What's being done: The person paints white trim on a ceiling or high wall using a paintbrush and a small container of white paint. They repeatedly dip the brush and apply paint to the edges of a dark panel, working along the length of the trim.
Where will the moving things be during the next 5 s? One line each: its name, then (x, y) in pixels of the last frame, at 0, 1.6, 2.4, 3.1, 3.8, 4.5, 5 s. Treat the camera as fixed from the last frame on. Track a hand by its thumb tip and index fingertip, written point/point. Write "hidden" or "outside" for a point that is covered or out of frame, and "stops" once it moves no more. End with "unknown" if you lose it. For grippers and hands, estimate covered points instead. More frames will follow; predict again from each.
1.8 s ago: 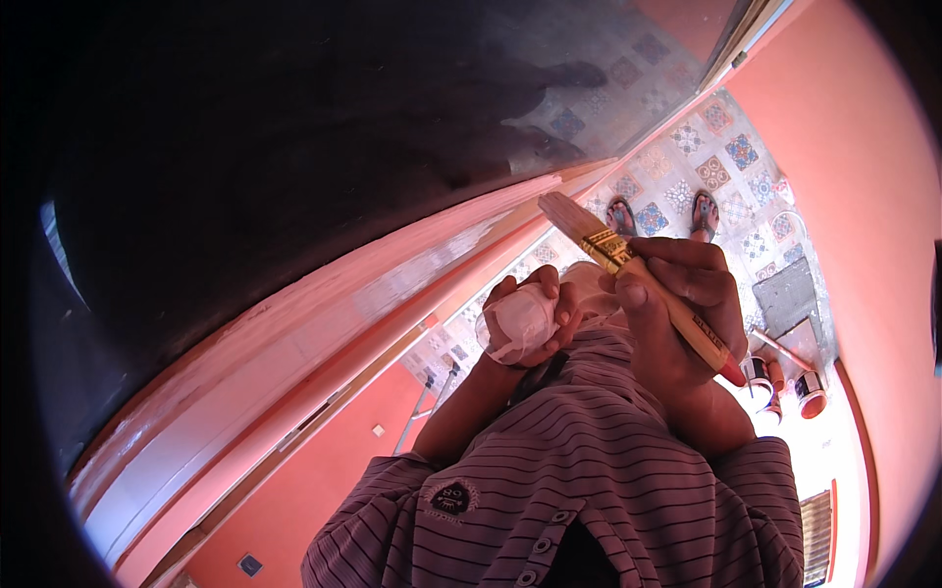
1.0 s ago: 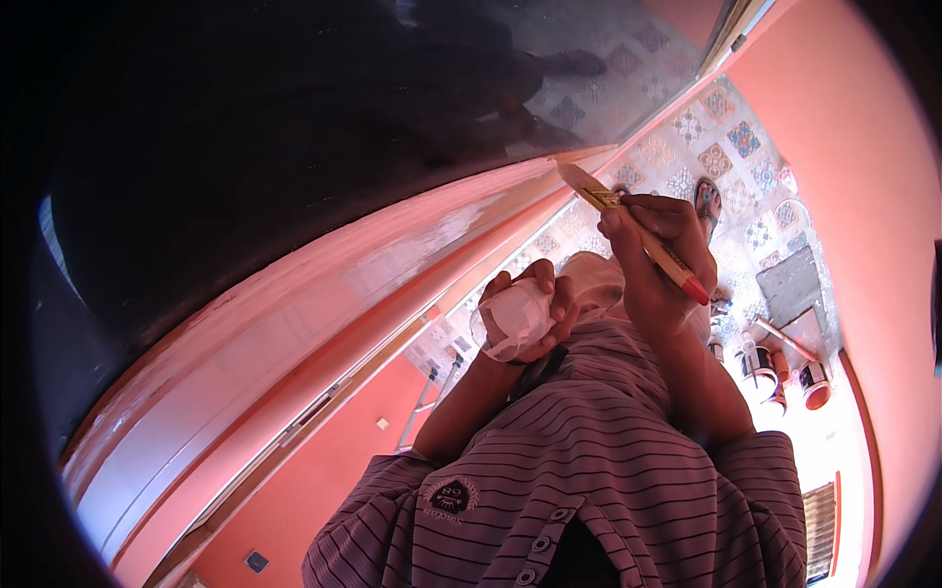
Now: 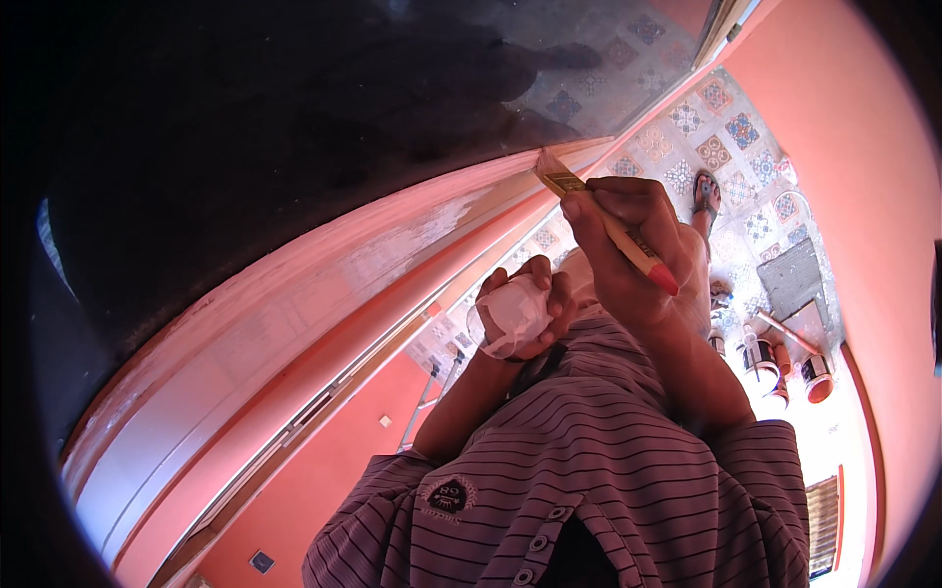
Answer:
wooden paintbrush with red tip: (603, 218) (623, 215) (611, 208) (609, 217) (604, 237) (620, 241) (633, 252)
right hand: (567, 211)/(601, 204) (595, 208)/(622, 200) (575, 201)/(609, 194) (569, 211)/(607, 200) (560, 229)/(603, 212) (584, 234)/(625, 219) (593, 243)/(630, 232)

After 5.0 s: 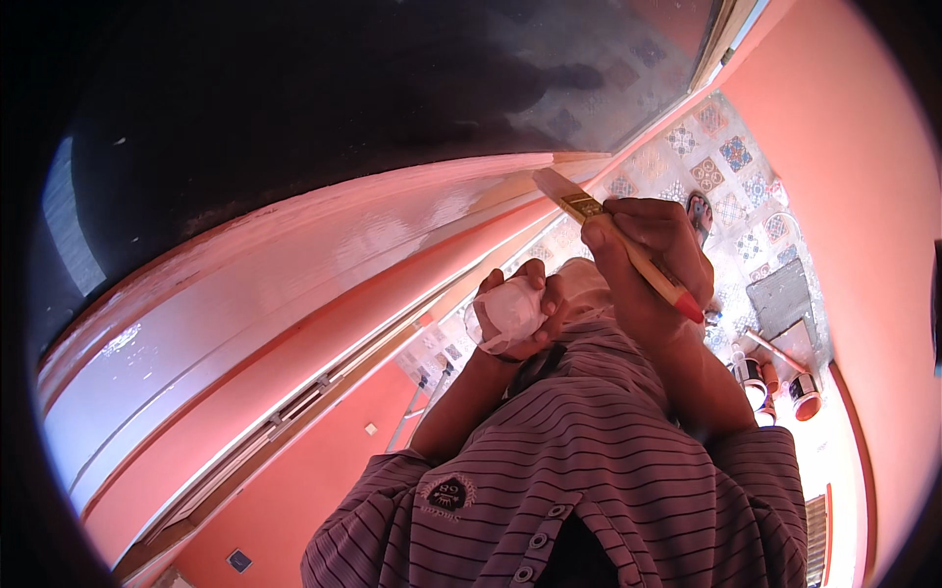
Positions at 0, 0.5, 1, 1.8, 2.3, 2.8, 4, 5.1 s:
wooden paintbrush with red tip: (620, 240) (569, 286) (594, 224) (586, 176) (572, 195) (538, 156) (580, 161) (542, 203)
small plastic cup of white paint: (506, 313) (503, 321) (551, 355) (566, 366) (603, 373) (638, 378) (630, 374) (626, 394)
left hand: (490, 268)/(534, 285) (483, 276)/(527, 291) (522, 326)/(557, 320) (534, 351)/(563, 340) (573, 363)/(590, 347) (606, 370)/(623, 351) (598, 365)/(616, 351) (593, 392)/(618, 368)
right hand: (584, 232)/(617, 222) (542, 290)/(582, 276) (580, 228)/(561, 207) (557, 177)/(522, 175) (566, 189)/(540, 199) (515, 165)/(488, 171) (544, 157)/(507, 176) (549, 207)/(495, 217)

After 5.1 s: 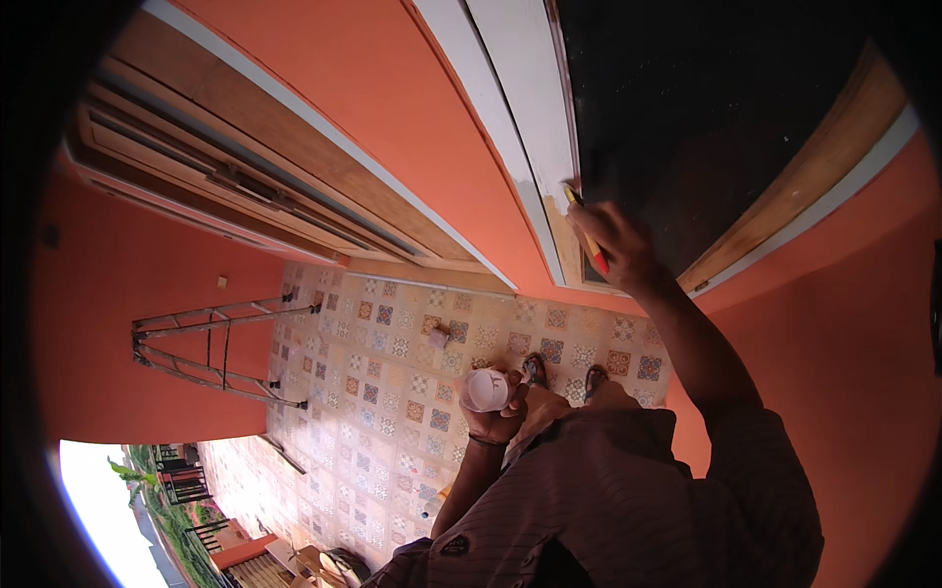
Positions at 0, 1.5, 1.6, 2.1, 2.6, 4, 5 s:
wooden paintbrush with red tip: (586, 228) (616, 322) (614, 318) (605, 322) (613, 323) (629, 317) (599, 225)
small plastic cup of white paint: (487, 390) (568, 325) (566, 324) (568, 327) (573, 327) (566, 288) (487, 298)
left hand: (466, 371)/(501, 366) (531, 296)/(573, 300) (531, 296)/(565, 300) (532, 298)/(566, 301) (537, 298)/(569, 300) (552, 251)/(589, 275) (480, 262)/(516, 260)
right hand: (580, 235)/(573, 210) (598, 326)/(598, 309) (599, 321)/(601, 306) (587, 328)/(587, 311) (591, 329)/(591, 311) (618, 329)/(634, 305) (585, 225)/(606, 195)

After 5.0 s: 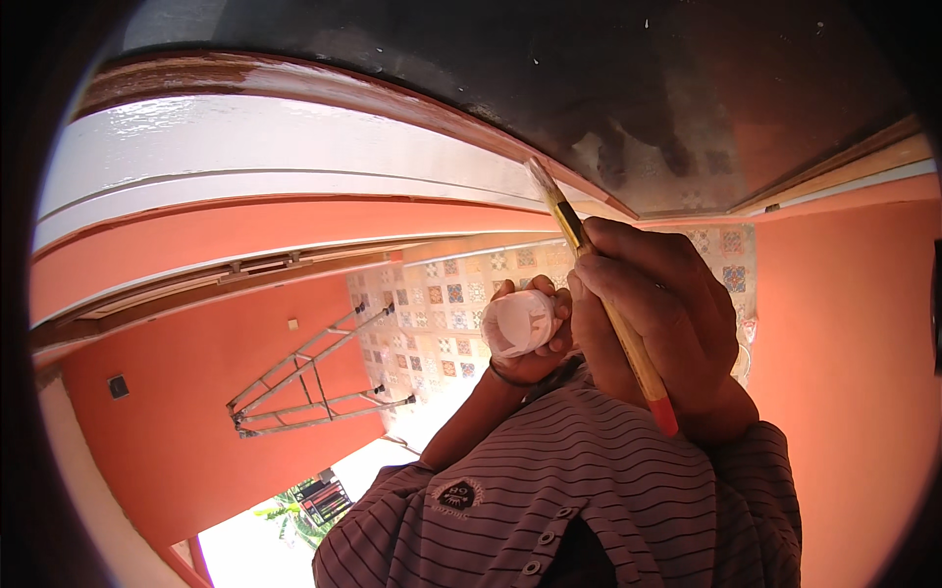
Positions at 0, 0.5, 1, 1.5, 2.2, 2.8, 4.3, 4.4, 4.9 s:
wooden paintbrush with red tip: (602, 291) (588, 289) (557, 298) (534, 306) (508, 310) (494, 318) (555, 286) (552, 286) (542, 293)
small plastic cup of white paint: (520, 323) (510, 323) (493, 329) hidden hidden hidden (492, 332) (491, 332) (482, 332)
left hand: (500, 278)/(537, 272) (500, 282)/(544, 270) (503, 278)/(534, 258) (506, 276)/(539, 262) (499, 277)/(532, 269) (493, 280)/(527, 277) (476, 292)/(523, 276) (475, 293)/(524, 275) (470, 291)/(511, 267)
right hand: (586, 279)/(597, 252) (571, 266)/(580, 244) (541, 295)/(554, 240) (481, 288)/(530, 257) (415, 386)/(495, 256) (419, 301)/(470, 260) (533, 265)/(543, 242) (532, 265)/(544, 241) (507, 328)/(535, 240)

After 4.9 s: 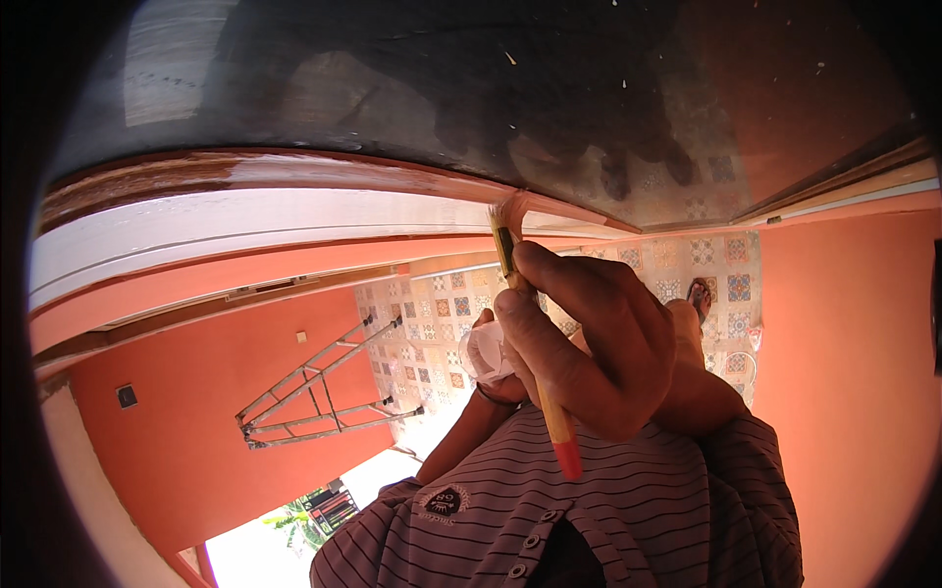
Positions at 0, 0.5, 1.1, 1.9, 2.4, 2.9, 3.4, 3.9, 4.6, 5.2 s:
wooden paintbrush with red tip: (533, 335) (518, 347) (499, 360) (426, 381) (443, 391) (420, 404) (382, 426) (363, 451) (342, 511) (568, 353)
small plastic cup of white paint: (486, 353) (478, 355) (470, 359) hidden hidden hidden hidden hidden hidden (506, 389)
left hand: (473, 312)/(513, 289) (499, 296)/(525, 277) (494, 302)/(521, 283) (482, 304)/(512, 287) (478, 302)/(509, 284) (471, 305)/(504, 285) (465, 314)/(499, 293) (463, 308)/(498, 287) (468, 327)/(505, 304) (476, 356)/(518, 346)
right hand: (500, 367)/(525, 285) (509, 305)/(505, 298) (474, 310)/(480, 308) (394, 338)/(385, 332) (402, 340)/(395, 334) (385, 337)/(363, 341) (335, 347)/(300, 355) (302, 364)/(275, 372) (309, 431)/(238, 461) (544, 370)/(532, 358)

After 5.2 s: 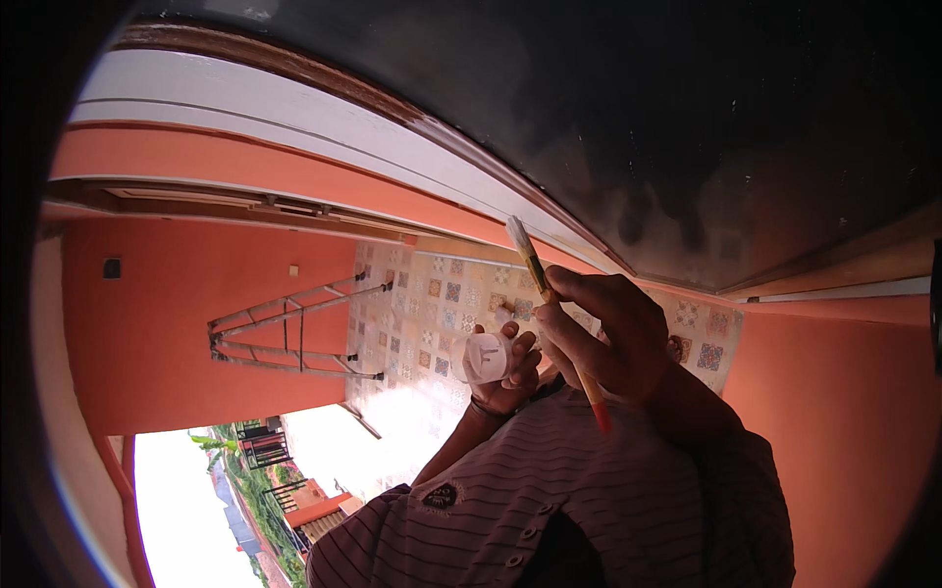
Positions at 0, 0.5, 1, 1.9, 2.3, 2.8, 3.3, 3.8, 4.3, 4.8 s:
wooden paintbrush with red tip: (559, 320) (581, 310) (591, 317) (531, 300) (580, 265) (594, 266) (594, 264) (549, 246) (528, 275) hidden
small plastic cup of white paint: (487, 359) (488, 375) (502, 355) (511, 353) (498, 357) (496, 359) (498, 356) stops
left hand: (471, 325)/(509, 326) (477, 345)/(512, 346) (492, 327)/(520, 332) (499, 327)/(519, 337) (485, 334)/(506, 343) (484, 336)/(504, 345) (486, 333)/(507, 341) stops
right hand: (536, 332)/(537, 311) (560, 310)/(561, 293) (566, 304)/(567, 291) (529, 279)/(509, 271) (574, 253)/(549, 250) (589, 249)/(567, 249) (588, 248)/(568, 250) (548, 224)/(520, 227) (533, 256)/(503, 260) (126, 109)/(87, 145)

